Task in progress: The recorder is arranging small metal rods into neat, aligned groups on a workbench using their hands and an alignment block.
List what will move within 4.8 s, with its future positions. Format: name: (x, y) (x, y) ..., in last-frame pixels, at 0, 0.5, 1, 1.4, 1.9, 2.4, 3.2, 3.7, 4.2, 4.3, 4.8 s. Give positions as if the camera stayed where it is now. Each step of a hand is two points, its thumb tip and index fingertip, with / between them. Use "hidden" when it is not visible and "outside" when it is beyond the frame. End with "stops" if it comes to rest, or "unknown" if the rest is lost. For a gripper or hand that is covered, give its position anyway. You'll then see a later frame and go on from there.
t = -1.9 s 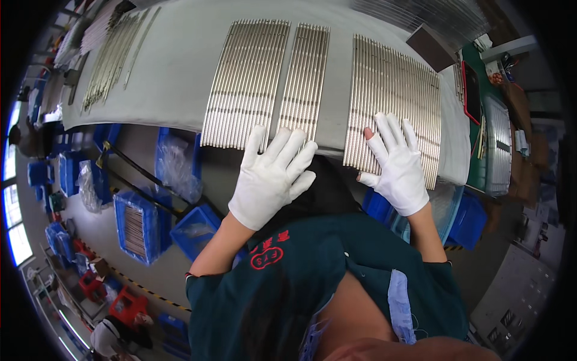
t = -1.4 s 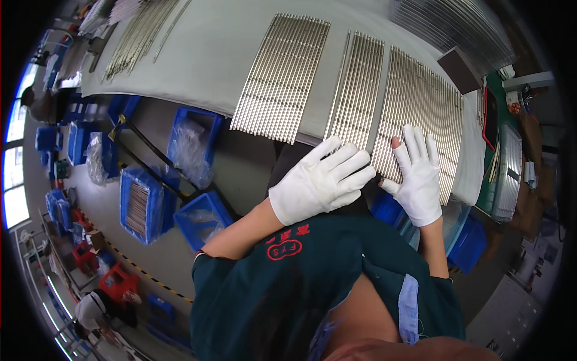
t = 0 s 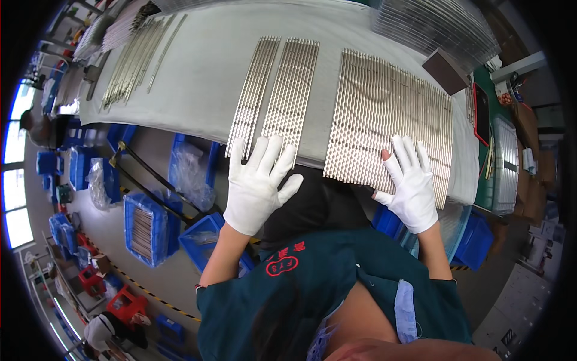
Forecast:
dark brown alignment block: (445, 72) (445, 72) (445, 72) (445, 72) (445, 72) (445, 72) (445, 72) (445, 72) (456, 72) (460, 72) (465, 74)
batch of shiny metal rods: (350, 111) (352, 115) (360, 115) (363, 115) (364, 119) (364, 120) (360, 119) (363, 118) (363, 118) (361, 116) (360, 114)
left hand: (295, 178)/(290, 147) (271, 168)/(249, 131) (299, 188)/(278, 137) (283, 136)/(263, 102) (287, 118)/(275, 90) (342, 183)/(337, 128) (331, 198)/(334, 175) (270, 178)/(251, 145) (309, 188)/(294, 162) (308, 189)/(293, 164) (276, 176)/(264, 147)

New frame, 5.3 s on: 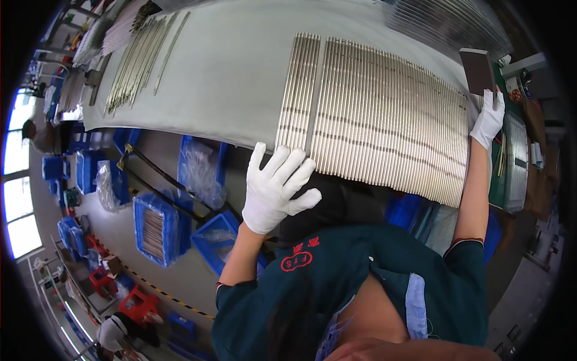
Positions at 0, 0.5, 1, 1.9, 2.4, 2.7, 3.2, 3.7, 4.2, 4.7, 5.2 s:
dark brown alignment block: (478, 71) (479, 71) (480, 73) (479, 73) (478, 75) (478, 76) (476, 74) (475, 81) stops
batch of shiny metal rods: (379, 114) (378, 115) (377, 115) (379, 120) (378, 120) (381, 121) (373, 117) (377, 122) (363, 116) (362, 116) (358, 112)
left hand: (320, 190)/(307, 161) (337, 191)/(321, 154) (314, 183)/(304, 147) (316, 188)/(312, 150) (349, 196)/(357, 162) (321, 187)/(326, 150) (356, 200)/(366, 164) (351, 196)/(361, 157) (354, 198)/(366, 165) (365, 204)/(379, 168) (344, 196)/(361, 160)
right hand: (486, 89)/(492, 84) (486, 87)/(491, 83) (486, 87)/(491, 84) (481, 83)/(488, 80) (482, 87)/(488, 83) (482, 87)/(489, 83) (479, 85)/(487, 83) (474, 84)/(483, 82) stops

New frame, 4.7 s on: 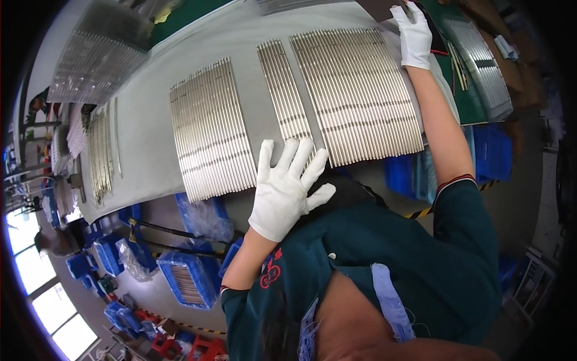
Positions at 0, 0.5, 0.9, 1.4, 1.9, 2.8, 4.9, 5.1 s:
dark brown alignment block: (380, 8) (379, 10) (373, 7) (375, 9) (372, 7) (370, 9) (358, 3) (353, 2)
batch of shiny metal rods: (290, 108) (283, 107) (275, 109) (303, 103) (305, 101) (294, 106) (280, 107) (277, 107)
left hand: (328, 188)/(321, 151) (304, 190)/(297, 153) (358, 182)/(363, 144) (326, 188)/(327, 150) (353, 187)/(357, 146) (355, 189)/(366, 153) (302, 181)/(283, 146) (249, 190)/(221, 169)
right hand: (394, 9)/(402, 2) (391, 9)/(400, 3) (388, 9)/(398, 3) (387, 9)/(400, 3) (387, 7)/(399, 2) (384, 3)/outside (377, 10)/outside (371, 4)/outside

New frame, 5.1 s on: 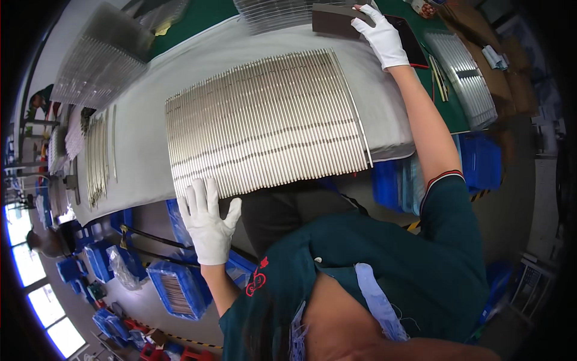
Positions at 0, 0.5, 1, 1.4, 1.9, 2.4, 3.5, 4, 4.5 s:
left hand: (236, 201)/(209, 179) (207, 192)/(175, 170) (199, 153)/(183, 137) (197, 155)/(180, 141) (196, 156)/(180, 140) (200, 152)/(187, 137) stops
right hand: (355, 22)/(360, 10) (357, 28)/(356, 3) (323, 158)/(301, 126) (357, 156)/(338, 120) (325, 174)/(301, 137) (326, 177)/(302, 133) (308, 169)/(288, 121) (320, 166)/(305, 118) (317, 181)/(297, 134)

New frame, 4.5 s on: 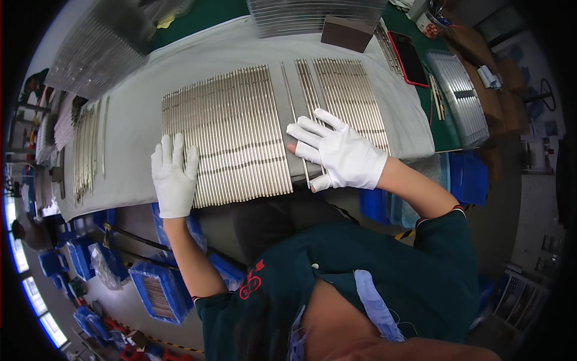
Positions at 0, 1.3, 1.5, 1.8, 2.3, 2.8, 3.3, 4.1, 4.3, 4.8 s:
dark brown alignment block: (347, 34) (279, 42) (273, 59) (273, 58) (286, 74) (268, 81) (380, 6) hidden hidden hidden
left hand: (193, 153)/(179, 137) (295, 172)/(293, 163) (298, 177)/(295, 168) (311, 186)/(298, 172) (318, 186)/(301, 171) (319, 184)/(299, 170) (305, 194)/(293, 160) (377, 187)/(386, 148) (361, 190)/(371, 154) (366, 192)/(378, 156)
right hand: (312, 191)/(294, 143) (297, 47)/(303, 25) (291, 62)/(285, 36) (296, 65)/(287, 36) (308, 78)/(289, 55) (298, 78)/(280, 49) (383, 12)/(386, 6) (418, 14)/(420, 9) (415, 13)/(423, 9) (397, 10)/(400, 5)

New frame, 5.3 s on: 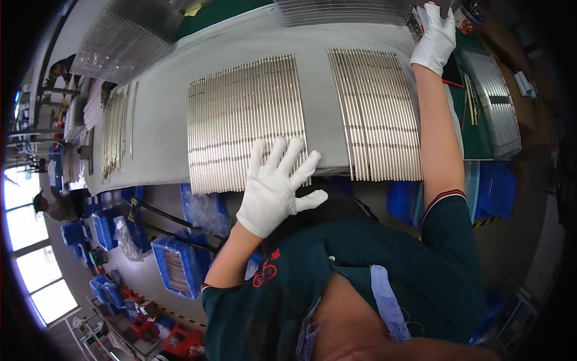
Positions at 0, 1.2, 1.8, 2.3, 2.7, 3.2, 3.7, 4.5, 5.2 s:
dark brown alignment block: (433, 5) outside outside outside outside outside outside stops
batch of shiny metal rods: (287, 122) (293, 119) (297, 120) (291, 118) (282, 120) (303, 117) (299, 117) (311, 114) (310, 116)
left hand: (322, 196)/(314, 156) (331, 200)/(333, 166) (289, 194)/(270, 158) (320, 201)/(313, 166) (288, 197)/(270, 164) (285, 194)/(256, 161) (279, 191)/(250, 158) (253, 160)/(221, 134) (262, 181)/(227, 143)

